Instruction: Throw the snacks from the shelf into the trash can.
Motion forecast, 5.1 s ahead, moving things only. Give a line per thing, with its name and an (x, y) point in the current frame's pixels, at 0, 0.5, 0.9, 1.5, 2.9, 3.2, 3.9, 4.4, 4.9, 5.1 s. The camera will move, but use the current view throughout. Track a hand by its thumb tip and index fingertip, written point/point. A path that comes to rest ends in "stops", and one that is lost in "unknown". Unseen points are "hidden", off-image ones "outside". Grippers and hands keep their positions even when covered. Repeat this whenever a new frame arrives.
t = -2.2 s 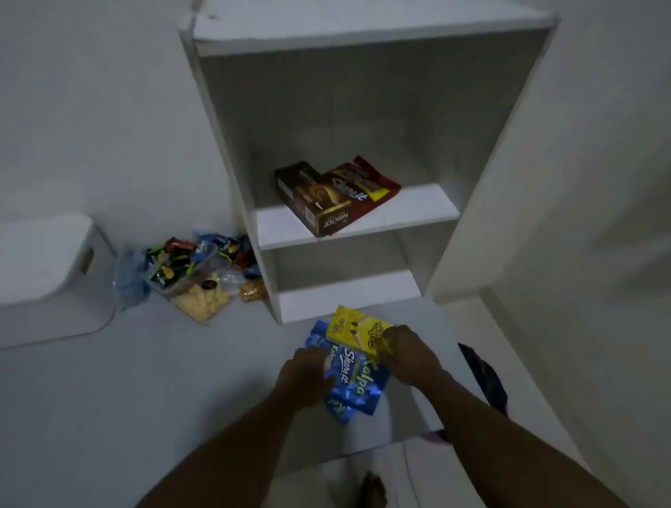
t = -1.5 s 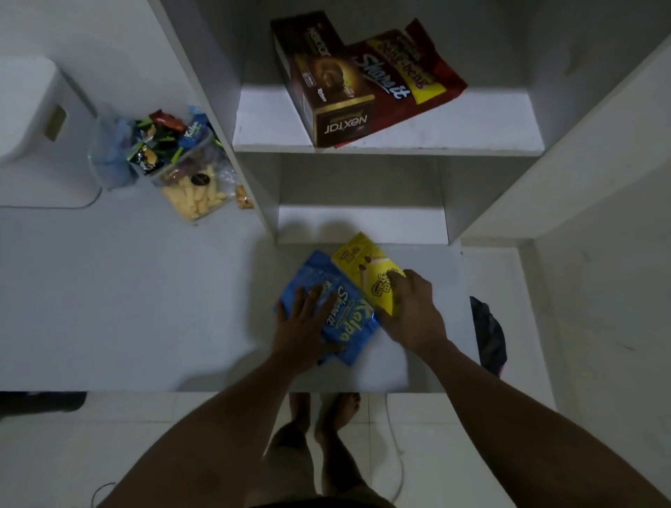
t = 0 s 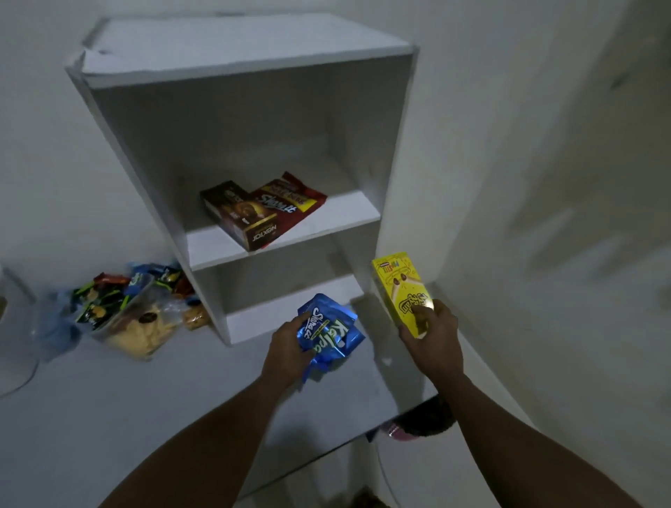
blue Kalpa snack pouches: (327, 332) (391, 306) (454, 305) (417, 341) (399, 396) stops
yellow snack box: (404, 292) (532, 313) (548, 329) (455, 364) (419, 393) stops
brown Nextar box: (239, 214) (239, 214) (239, 214) (239, 214) (239, 214) (239, 214) (239, 214) (239, 214) (236, 207) (263, 176)
red Share-it snack pouch: (285, 203) (285, 203) (285, 203) (285, 203) (285, 203) (285, 203) (285, 203) (285, 203) (285, 203) (256, 223)
left hand: (316, 353)/(317, 319) (382, 323)/(382, 287) (466, 302)/(451, 292) (428, 347)/(411, 333) (433, 353)/(422, 350) (439, 285)/(427, 284) (339, 200)/(324, 200) (218, 219)/(211, 206) (215, 222)/(214, 212) (239, 218)/(234, 211)
right hand: (400, 326)/(413, 308) (523, 336)/(542, 333) (556, 335)/(562, 344) (479, 347)/(475, 357) (457, 349)/(462, 358) (458, 283)/(454, 286) (392, 162)/(382, 160) (276, 202)/(274, 198) (226, 223)/(247, 211) (258, 195)/(273, 183)

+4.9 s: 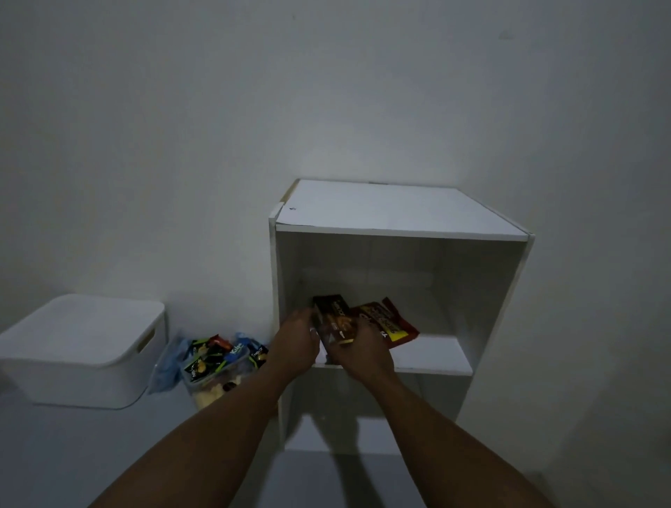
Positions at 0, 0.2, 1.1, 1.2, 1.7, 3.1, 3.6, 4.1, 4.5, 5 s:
brown Nextar box: (334, 318) (365, 299) (405, 301) (409, 299) (416, 298) outside outside outside outside outside
red Share-it snack pouch: (384, 323) (345, 336) (362, 334) (361, 330) (360, 301) outside outside outside outside hidden
left hand: (314, 329)/(317, 320) (334, 330)/(332, 322) (354, 338)/(352, 314) (352, 329)/(351, 304) (345, 309)/(350, 296) outside outside outside outside outside
right hand: (323, 334)/(342, 327) (356, 318)/(372, 309) (399, 323)/(417, 309) (404, 322)/(421, 307) (412, 325)/(430, 304) outside outside outside outside outside

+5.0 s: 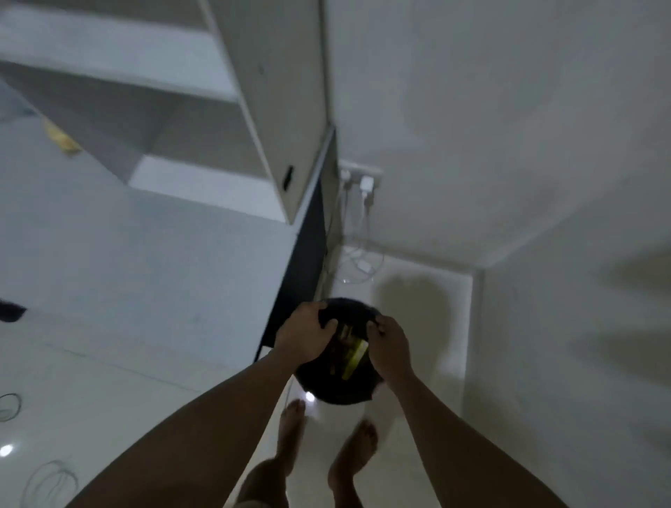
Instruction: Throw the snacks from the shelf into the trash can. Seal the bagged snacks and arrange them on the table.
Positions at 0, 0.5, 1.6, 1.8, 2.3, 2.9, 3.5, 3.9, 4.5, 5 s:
clear zip bag of yellow snack sticks: (61, 137) (61, 137) (61, 137) (61, 137) (69, 123) (64, 161) (41, 170) outside outside outside
left hand: (336, 319)/(325, 307) (134, 245)/(125, 226) outside outside (9, 119)/(32, 112) (25, 147)/(46, 136) (6, 137)/(8, 141) outside outside outside
right hand: (371, 322)/(373, 317) (176, 222)/(189, 207) outside outside/(20, 120) (52, 130)/(73, 135) (46, 134)/(49, 150) (19, 165)/(34, 159) outside outside outside

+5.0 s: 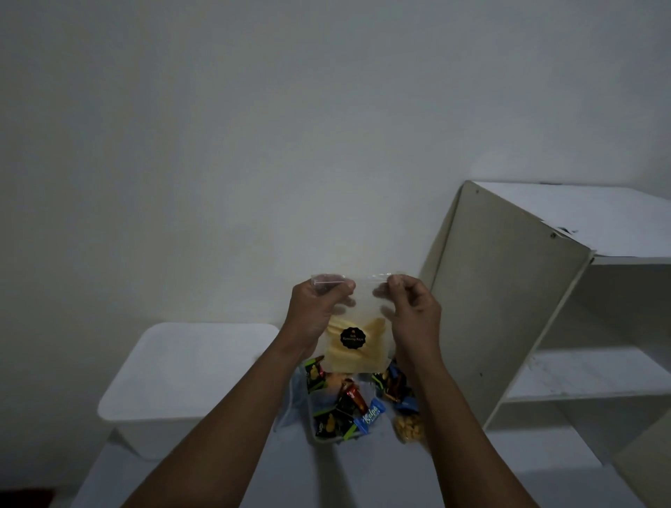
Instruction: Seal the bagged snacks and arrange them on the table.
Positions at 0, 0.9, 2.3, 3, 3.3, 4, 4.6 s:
left hand: (352, 285)/(349, 283) (350, 279)/(351, 282) (359, 284)/(361, 283) (345, 269)/(348, 277) (338, 265)/(343, 272) (353, 277)/(358, 282) (355, 278)/(356, 279)
right hand: (393, 278)/(385, 282) (388, 283)/(387, 284) (368, 287)/(367, 287) (374, 279)/(373, 282) stops

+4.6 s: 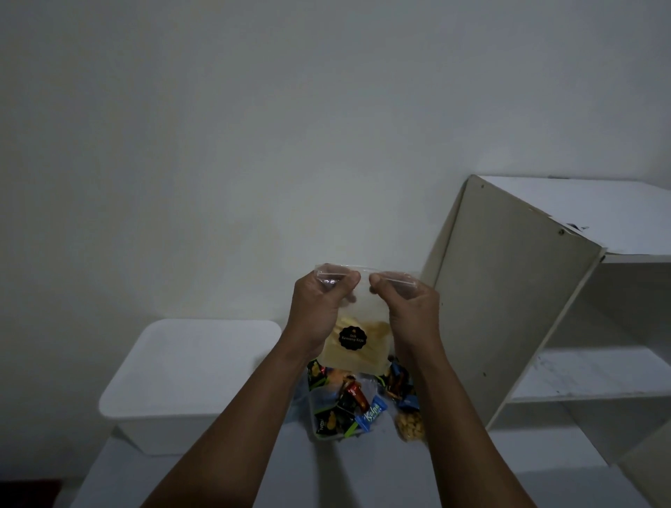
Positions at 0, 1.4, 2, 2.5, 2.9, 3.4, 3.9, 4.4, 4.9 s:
clear zip bag of yellow snack sticks: (355, 328) (353, 317) (352, 319) (358, 322) (350, 315) (352, 330) (347, 349) (352, 345) (346, 334)
left hand: (355, 275)/(356, 276) (330, 253)/(336, 263) (353, 268)/(359, 269) (338, 255)/(352, 262) (321, 241)/(347, 254) (339, 274)/(340, 281) (359, 306)/(360, 308) (361, 316)/(358, 315) (351, 316)/(349, 301)
right hand: (374, 276)/(373, 278) (376, 265)/(375, 265) (365, 268)/(363, 269) (395, 260)/(391, 264) (401, 252)/(384, 256) (361, 303)/(355, 297) (365, 289)/(358, 305) (366, 296)/(360, 303) (357, 316)/(348, 304)

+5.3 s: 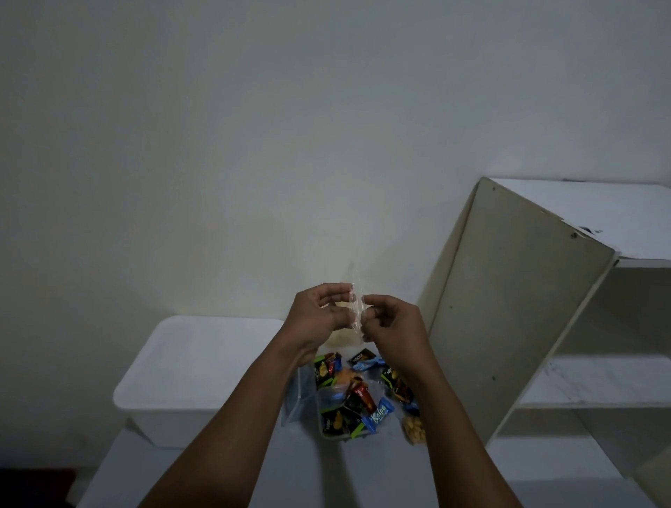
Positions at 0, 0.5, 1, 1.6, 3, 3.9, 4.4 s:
clear zip bag of yellow snack sticks: (350, 325) (347, 328) (351, 340) (345, 361) outside outside outside
clear zip bag of orange snacks: (344, 377) (344, 377) (344, 377) (344, 377) (344, 377) (373, 375) (373, 382)
left hand: (354, 319)/(353, 291) (349, 299)/(352, 296) (354, 303)/(358, 309) (339, 310)/(350, 308) outside (361, 376)/(364, 373) (369, 372)/(371, 374)
right hand: (367, 319)/(362, 300) (360, 316)/(354, 320) (363, 303)/(354, 311) (391, 295)/(364, 312) outside (392, 398)/(395, 397) (383, 385)/(380, 401)

